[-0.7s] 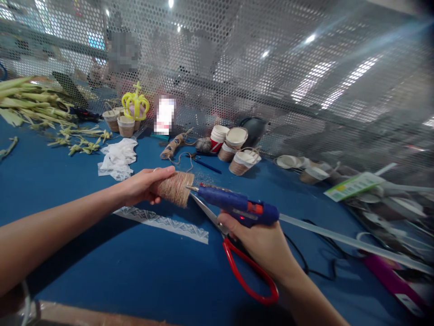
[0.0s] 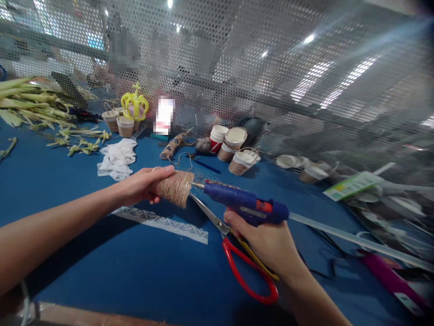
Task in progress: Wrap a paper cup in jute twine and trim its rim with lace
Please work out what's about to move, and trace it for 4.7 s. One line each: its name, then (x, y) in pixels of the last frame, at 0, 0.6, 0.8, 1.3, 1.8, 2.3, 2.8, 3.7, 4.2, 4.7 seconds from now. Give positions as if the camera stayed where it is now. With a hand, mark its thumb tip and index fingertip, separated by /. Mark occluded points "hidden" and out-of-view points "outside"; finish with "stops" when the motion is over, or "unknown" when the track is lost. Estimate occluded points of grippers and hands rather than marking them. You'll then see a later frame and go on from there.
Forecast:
blue hot glue gun: (245, 203) (244, 205) (243, 204) (245, 199) (247, 200) (244, 202) (250, 194) (233, 187) (230, 192) (237, 195)
white lace strip: (161, 223) (161, 223) (161, 223) (161, 223) (161, 223) (161, 223) (161, 223) (161, 223) (161, 223) (135, 217)
left hand: (176, 167)/(177, 181) (175, 167)/(178, 180) (176, 168)/(180, 182) (178, 173)/(177, 182) (177, 173)/(171, 178) (176, 171)/(169, 176) (180, 180)/(173, 177) (170, 200)/(176, 177) (145, 202)/(140, 200) (183, 238)/(183, 237)
right hand: (223, 209)/(231, 224) (221, 210)/(237, 232) (221, 210)/(234, 230) (222, 205)/(233, 223) (223, 209)/(234, 228) (222, 212)/(234, 230) (228, 201)/(231, 220) (229, 190)/(237, 198) (229, 200)/(230, 204) (208, 235)/(206, 240)

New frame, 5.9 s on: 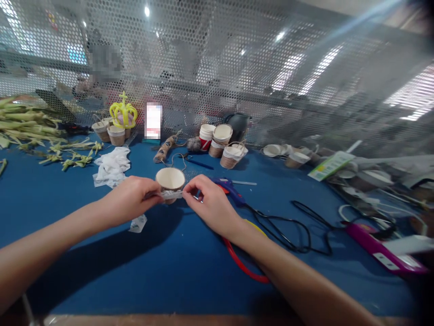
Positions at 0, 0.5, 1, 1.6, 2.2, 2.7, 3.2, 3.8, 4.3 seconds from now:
twine-wrapped paper cup: (170, 183) (170, 183) (170, 183) (170, 183) (169, 184) (180, 198) (187, 209) (181, 207) (179, 205)
white lace strip: (166, 195) (163, 191) (162, 191) (161, 188) (156, 185) (168, 181) (172, 191) (171, 197) (171, 198)
left hand: (160, 197)/(155, 203) (158, 194)/(150, 200) (157, 191)/(147, 198) (159, 188)/(146, 193) (165, 191)/(164, 176) (177, 187)/(176, 190) (174, 196)/(168, 180) (181, 211)/(176, 192) (181, 210)/(173, 191)
right hand: (187, 193)/(185, 197) (184, 189)/(183, 193) (184, 189)/(183, 192) (184, 188)/(182, 184) (184, 188)/(179, 178) (189, 195)/(189, 170) (184, 203)/(185, 185) (183, 208)/(190, 188) (189, 198)/(192, 203)

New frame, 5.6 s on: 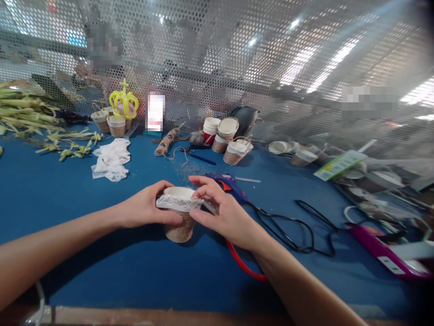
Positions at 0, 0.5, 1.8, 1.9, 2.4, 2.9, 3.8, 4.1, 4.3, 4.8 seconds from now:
twine-wrapped paper cup: (179, 216) (185, 215) (182, 216) (182, 216) (182, 216) (182, 217) (183, 215) (185, 211) (188, 210) (188, 213)
white lace strip: (175, 204) (182, 194) (181, 195) (181, 194) (181, 195) (181, 195) (178, 196) (177, 199) stops
left hand: (183, 220)/(178, 196) (175, 202)/(173, 181) (173, 201)/(169, 206) (174, 201)/(170, 206) (175, 203)/(173, 205) (175, 203)/(172, 207) (179, 203)/(168, 189) (179, 206)/(166, 185) (176, 199)/(166, 190) (173, 198)/(163, 199)
right hand: (192, 211)/(194, 203) (187, 209)/(187, 182) (181, 211)/(187, 184) (181, 210)/(187, 184) (180, 210)/(186, 184) (179, 212)/(186, 185) (189, 214)/(185, 179) stops

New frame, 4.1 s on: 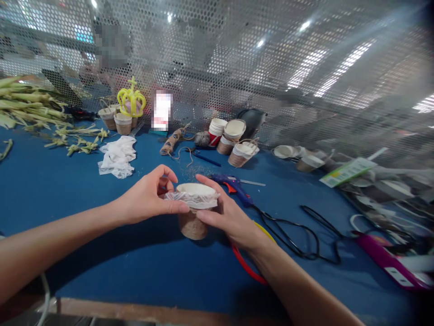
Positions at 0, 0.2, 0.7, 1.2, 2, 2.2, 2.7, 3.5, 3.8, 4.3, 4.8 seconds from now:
twine-wrapped paper cup: (194, 212) (196, 211) (196, 214) (196, 217) (196, 220) (196, 227) (190, 218) (187, 212) (187, 212) (185, 208) (184, 210)
white lace strip: (186, 199) (189, 200) (189, 201) (189, 203) (190, 205) (192, 209) (188, 203) (185, 193) stops
left hand: (189, 207)/(175, 185) (186, 199)/(175, 190) (183, 199)/(172, 198) (185, 201)/(170, 200) (184, 205)/(176, 193) (184, 213)/(188, 198) (185, 204)/(183, 193) (180, 189)/(182, 188) (181, 191)/(182, 188) (184, 190)/(179, 185) (186, 189)/(180, 186)
right hand: (196, 213)/(196, 178) (198, 211)/(198, 176) (199, 214)/(195, 178) (200, 215)/(194, 179) (202, 218)/(192, 180) (203, 224)/(191, 183) (199, 216)/(195, 178) (223, 191)/(220, 200) (225, 189)/(221, 194) (208, 211)/(192, 197) (204, 212)/(188, 195)

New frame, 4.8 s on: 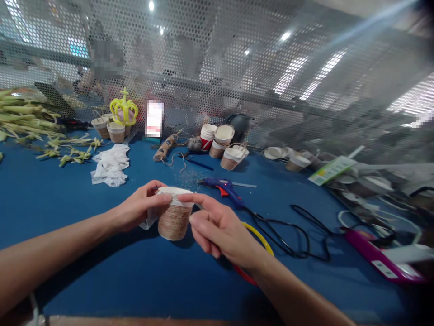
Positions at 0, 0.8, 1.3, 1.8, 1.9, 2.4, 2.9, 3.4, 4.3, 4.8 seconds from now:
twine-wrapped paper cup: (174, 215) (176, 217) (176, 216) (175, 215) (175, 216) (176, 224) (168, 229) (172, 220) (168, 206) (169, 214)
white lace strip: (173, 199) (174, 197) (175, 195) (174, 193) (175, 194) (178, 202) (178, 215) (178, 206) (178, 222) (181, 217)
left hand: (175, 194)/(171, 192) (173, 193)/(171, 194) (169, 191)/(174, 193) (167, 189)/(180, 191) (166, 189)/(180, 192) (172, 197)/(175, 198) (179, 215)/(178, 205) (174, 204)/(170, 207) (179, 216)/(178, 195) (178, 211)/(187, 204)
right hand: (191, 215)/(177, 200) (195, 215)/(179, 194) (208, 210)/(192, 191) (211, 202)/(202, 195) (212, 201)/(203, 197) (206, 197)/(204, 188) (186, 227)/(185, 229) (187, 213)/(184, 215) (187, 215)/(183, 202) (198, 196)/(187, 201)

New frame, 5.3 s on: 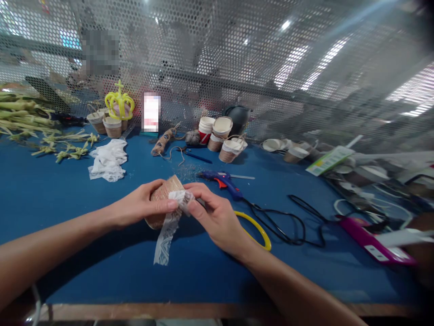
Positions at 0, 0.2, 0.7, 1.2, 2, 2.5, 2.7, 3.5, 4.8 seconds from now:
twine-wrapped paper cup: (165, 199) (163, 203) (164, 205) (163, 205) (164, 198) (162, 191) (160, 190) stops
blue hot glue gun: (222, 179) (222, 179) (222, 179) (222, 179) (220, 175) (217, 172) (218, 187) (216, 191) (219, 190)
white lace strip: (175, 209) (175, 207) (172, 201) (171, 200) (162, 226) (161, 218) (158, 215) stops
left hand: (179, 202)/(178, 189) (178, 197)/(180, 192) (173, 186)/(183, 197) (173, 187)/(182, 196) (173, 213)/(168, 188) (168, 204)/(165, 183) (166, 203)/(163, 185) (166, 205)/(163, 188) (166, 202)/(164, 182)
right hand: (186, 201)/(183, 206) (196, 190)/(187, 191) (192, 190)/(192, 188) (192, 190)/(189, 189) (225, 185)/(225, 184) (207, 185)/(206, 190) (207, 201)/(213, 212) (207, 204)/(223, 217) (207, 203)/(228, 218)

